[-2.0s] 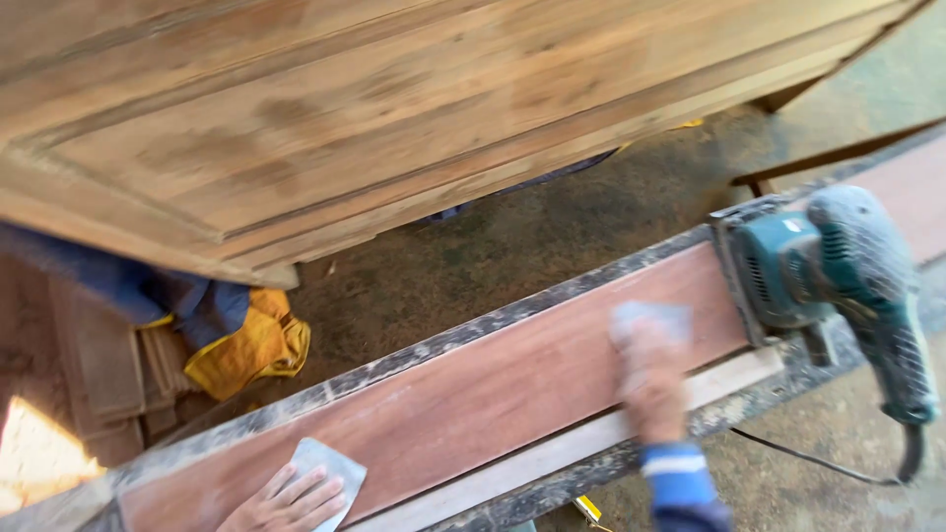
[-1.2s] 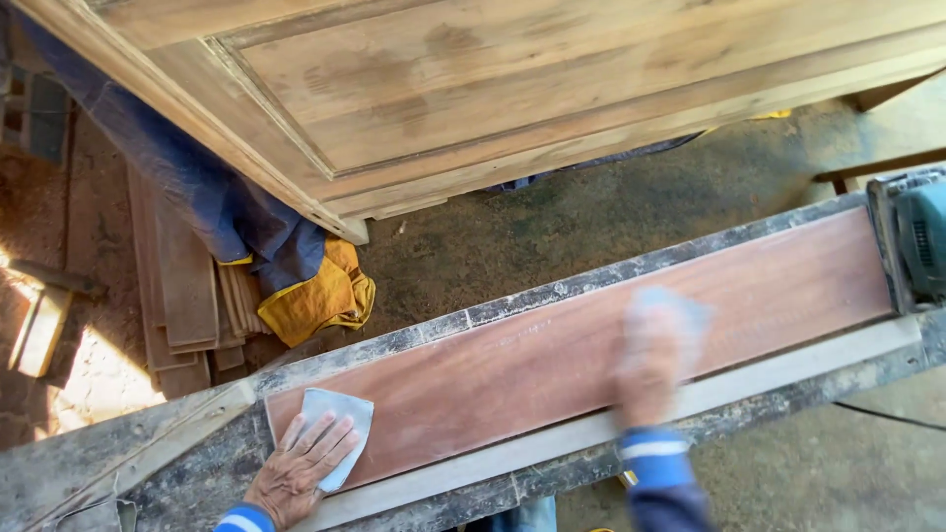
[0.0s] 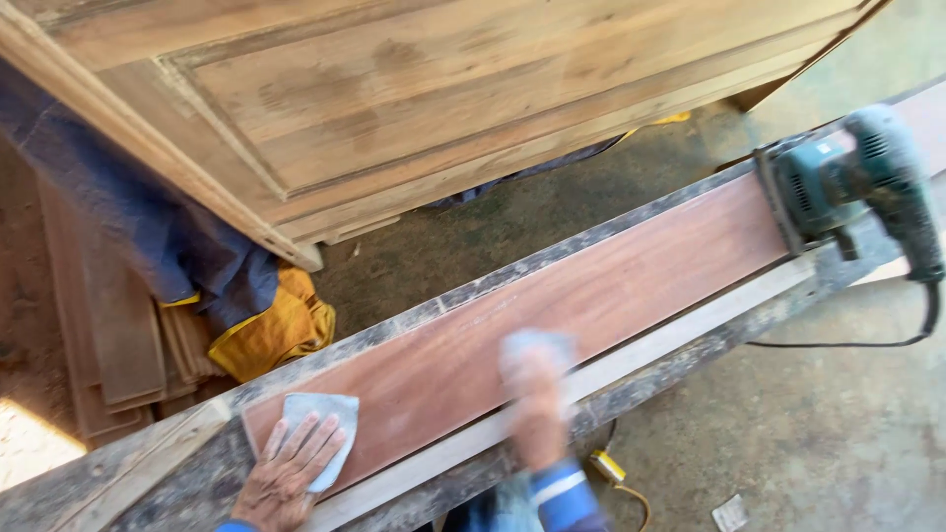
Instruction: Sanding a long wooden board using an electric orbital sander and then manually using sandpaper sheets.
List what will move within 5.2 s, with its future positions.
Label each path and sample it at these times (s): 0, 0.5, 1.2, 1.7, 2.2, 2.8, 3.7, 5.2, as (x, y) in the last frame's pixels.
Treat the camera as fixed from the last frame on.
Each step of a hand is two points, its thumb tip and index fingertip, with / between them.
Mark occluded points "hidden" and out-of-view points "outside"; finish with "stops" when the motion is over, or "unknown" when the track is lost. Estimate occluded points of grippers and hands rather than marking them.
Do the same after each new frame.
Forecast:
gray-blue sandpaper sheet: (318, 437) (461, 389) (615, 332) (532, 335) (393, 388) (320, 472) (275, 504) (205, 508)
gray-blue sandpaper sheet: (537, 364) (729, 280) (743, 273) (722, 274) (733, 234) (672, 252) (292, 402) (406, 419)
left hand: (318, 477)/(338, 430) (457, 419)/(487, 387) (616, 359)/(640, 328) (532, 368)/(548, 329) (426, 404)/(409, 366) (366, 476)/(335, 442) (318, 517)/(279, 477) (233, 519)/(189, 498)
right hand: (524, 399)/(512, 364) (681, 303)/(686, 277) (723, 287)/(728, 265) (686, 299)/(690, 269) (695, 258)/(695, 236) (637, 284)/(633, 273) (325, 427)/(271, 414) (418, 457)/(382, 436)

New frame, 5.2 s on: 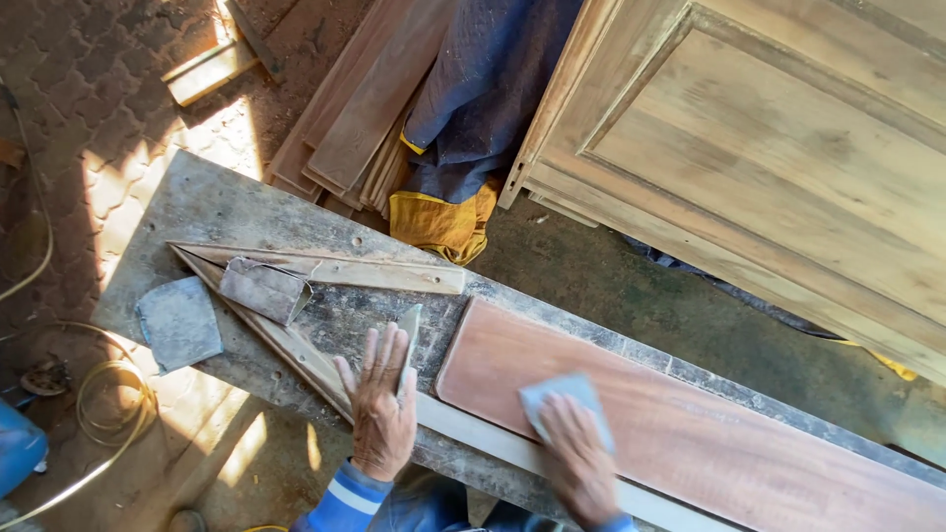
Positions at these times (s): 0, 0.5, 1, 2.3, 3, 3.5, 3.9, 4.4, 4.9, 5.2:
gray-blue sandpaper sheet: (405, 349) (476, 318) (478, 322) (487, 344) (672, 404) stops
gray-blue sandpaper sheet: (566, 412) (508, 382) (491, 371) (615, 413) (827, 531) (821, 518) (711, 475) (743, 449) (787, 470) (915, 518)
left hand: (414, 374)/(402, 333) (475, 339)/(470, 299) (485, 332)/(487, 310) (505, 390)/(517, 345) (654, 429)/(700, 412) (648, 431)/(694, 413) stops
right hand: (547, 447)/(542, 409) (502, 432)/(477, 390) (463, 418)/(442, 381) (618, 448)/(622, 410) outside/(851, 527) outside/(845, 516) (735, 514)/(743, 471) (752, 478)/(769, 446) (790, 495)/(802, 460) (883, 515)/(889, 491)

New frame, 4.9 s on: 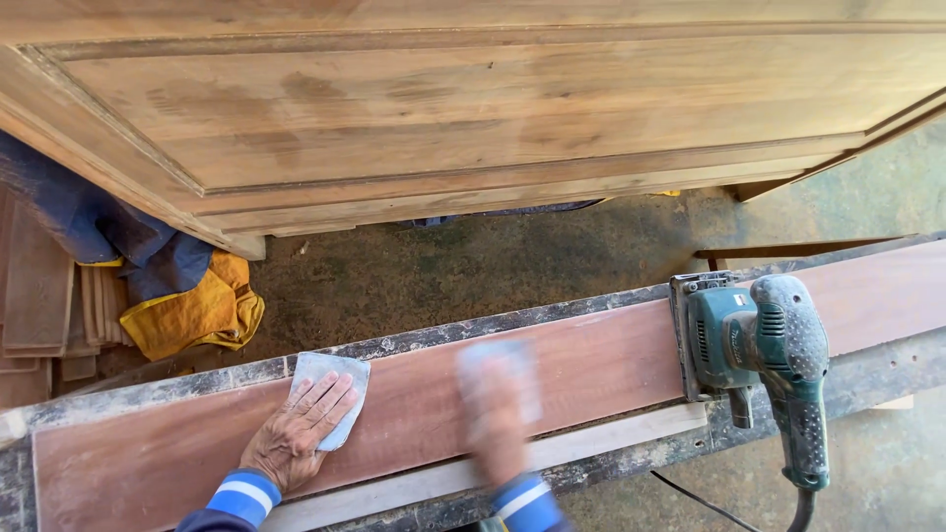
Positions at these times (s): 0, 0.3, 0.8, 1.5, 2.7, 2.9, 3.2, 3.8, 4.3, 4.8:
teal electric orbital sander: (758, 335) (758, 335) (758, 335) (758, 335) (758, 335) (758, 335) (758, 335) (731, 346) (767, 334) (867, 318)
gray-blue sandpaper sheet: (328, 399) (330, 395) (326, 393) (479, 414) (389, 391) (396, 376) (395, 379) (407, 391) (421, 396) (420, 402)
gray-blue sandpaper sheet: (497, 380) (615, 356) (580, 391) (647, 371) (481, 403) (539, 360) (550, 364) (470, 403) stops
left hand: (329, 432)/(355, 390) (330, 428)/(355, 389) (329, 424)/(356, 388) (469, 436)/(514, 417) (380, 420)/(413, 392) (385, 410)/(420, 384) (392, 410)/(424, 381) (430, 440)/(453, 397) (445, 442)/(461, 401) (443, 448)/(465, 398)
right hand: (487, 408)/(477, 372) (577, 374)/(569, 352) (576, 411)/(570, 382) (636, 383)/(644, 360) (496, 434)/(491, 391) (548, 389)/(543, 360) (541, 385)/(538, 358) (719, 380)/(778, 358) (787, 382)/(799, 366) (873, 361)/(927, 348)

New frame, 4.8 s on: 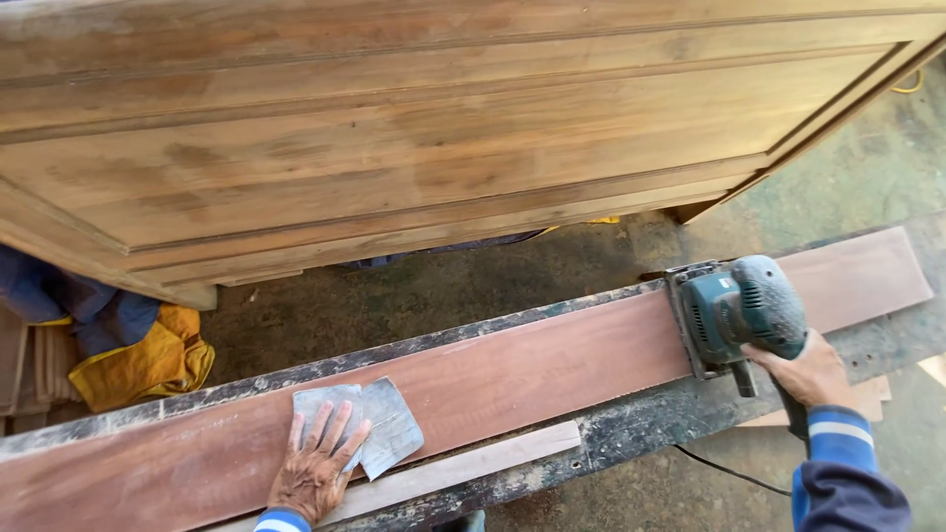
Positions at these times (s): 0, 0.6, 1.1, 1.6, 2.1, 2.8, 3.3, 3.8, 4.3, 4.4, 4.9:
gray-blue sandpaper sheet: (328, 424) (315, 422) (342, 410) (436, 397) (434, 394) (438, 400) stops
gray-blue sandpaper sheet: (387, 426) (385, 417) (537, 380) (543, 396) (546, 391) (630, 335) (617, 342) (608, 322) (620, 322) (504, 354) (526, 370)
left hand: (353, 468)/(371, 417) (324, 458)/(344, 415) (354, 430)/(369, 406) (438, 429)/(460, 398) (436, 430)/(455, 398) (439, 434)/(458, 403) stops
right hand: (750, 354)/(799, 337) (375, 479)/(362, 420) (528, 407)/(524, 378) (561, 410)/(556, 394) (563, 398)/(560, 378) (602, 340)/(610, 323) (587, 346)/(592, 330) (582, 336)/(587, 315) (592, 329)/(601, 307) (530, 367)/(537, 332) (542, 385)/(539, 351)

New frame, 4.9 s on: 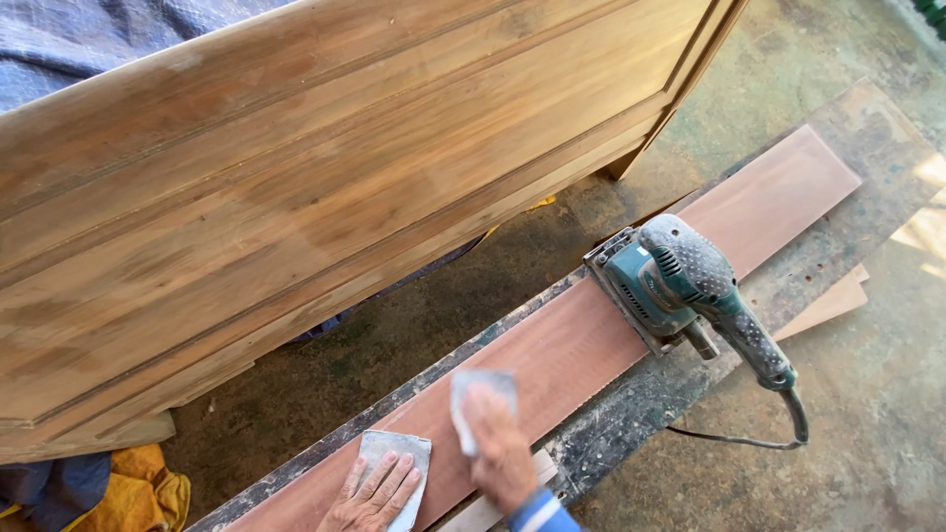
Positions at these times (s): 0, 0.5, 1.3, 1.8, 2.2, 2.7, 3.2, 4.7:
gray-blue sandpaper sheet: (393, 477) (525, 359) (509, 374) outside outside outside outside outside
gray-blue sandpaper sheet: (482, 406) (631, 359) (630, 353) (415, 453) (457, 432) (471, 410) (548, 353) outside
left hand: (406, 516)/(413, 472) (521, 389)/(547, 355) (493, 410)/(522, 374) outside outside outside outside outside
right hand: (491, 428)/(475, 392) (603, 372)/(612, 349) (603, 365)/(613, 345) (429, 483)/(417, 435) (463, 457)/(456, 421) (469, 446)/(460, 407) (516, 379)/(512, 353) outside

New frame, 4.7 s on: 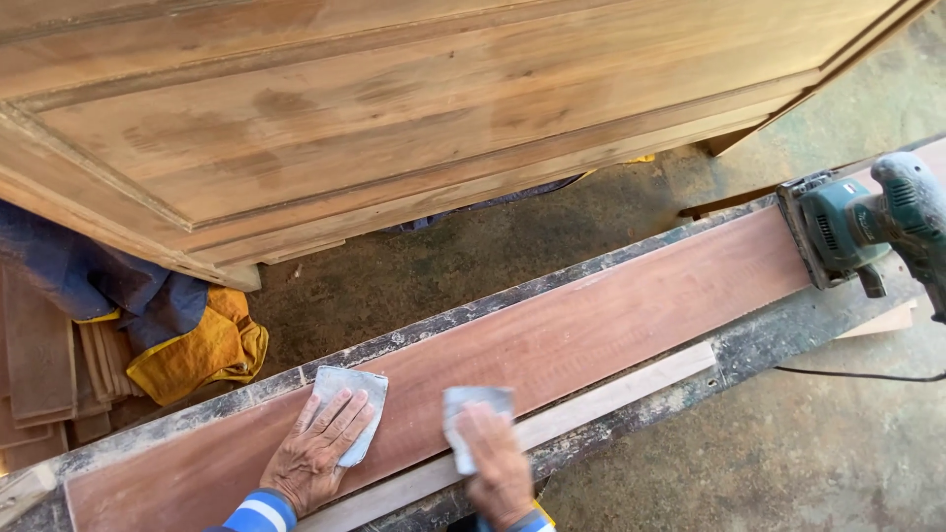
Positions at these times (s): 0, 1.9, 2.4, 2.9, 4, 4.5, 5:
gray-blue sandpaper sheet: (347, 412) hidden hidden (514, 385) (668, 303) (738, 282) (761, 295)
gray-blue sandpaper sheet: (477, 423) (737, 268) (711, 280) (756, 254) (782, 306) hidden hidden
right hand: (494, 433)/(486, 401) (713, 277)/(718, 258) (693, 291)/(681, 284) (725, 267)/(727, 249) (770, 314)/(775, 299) unknown

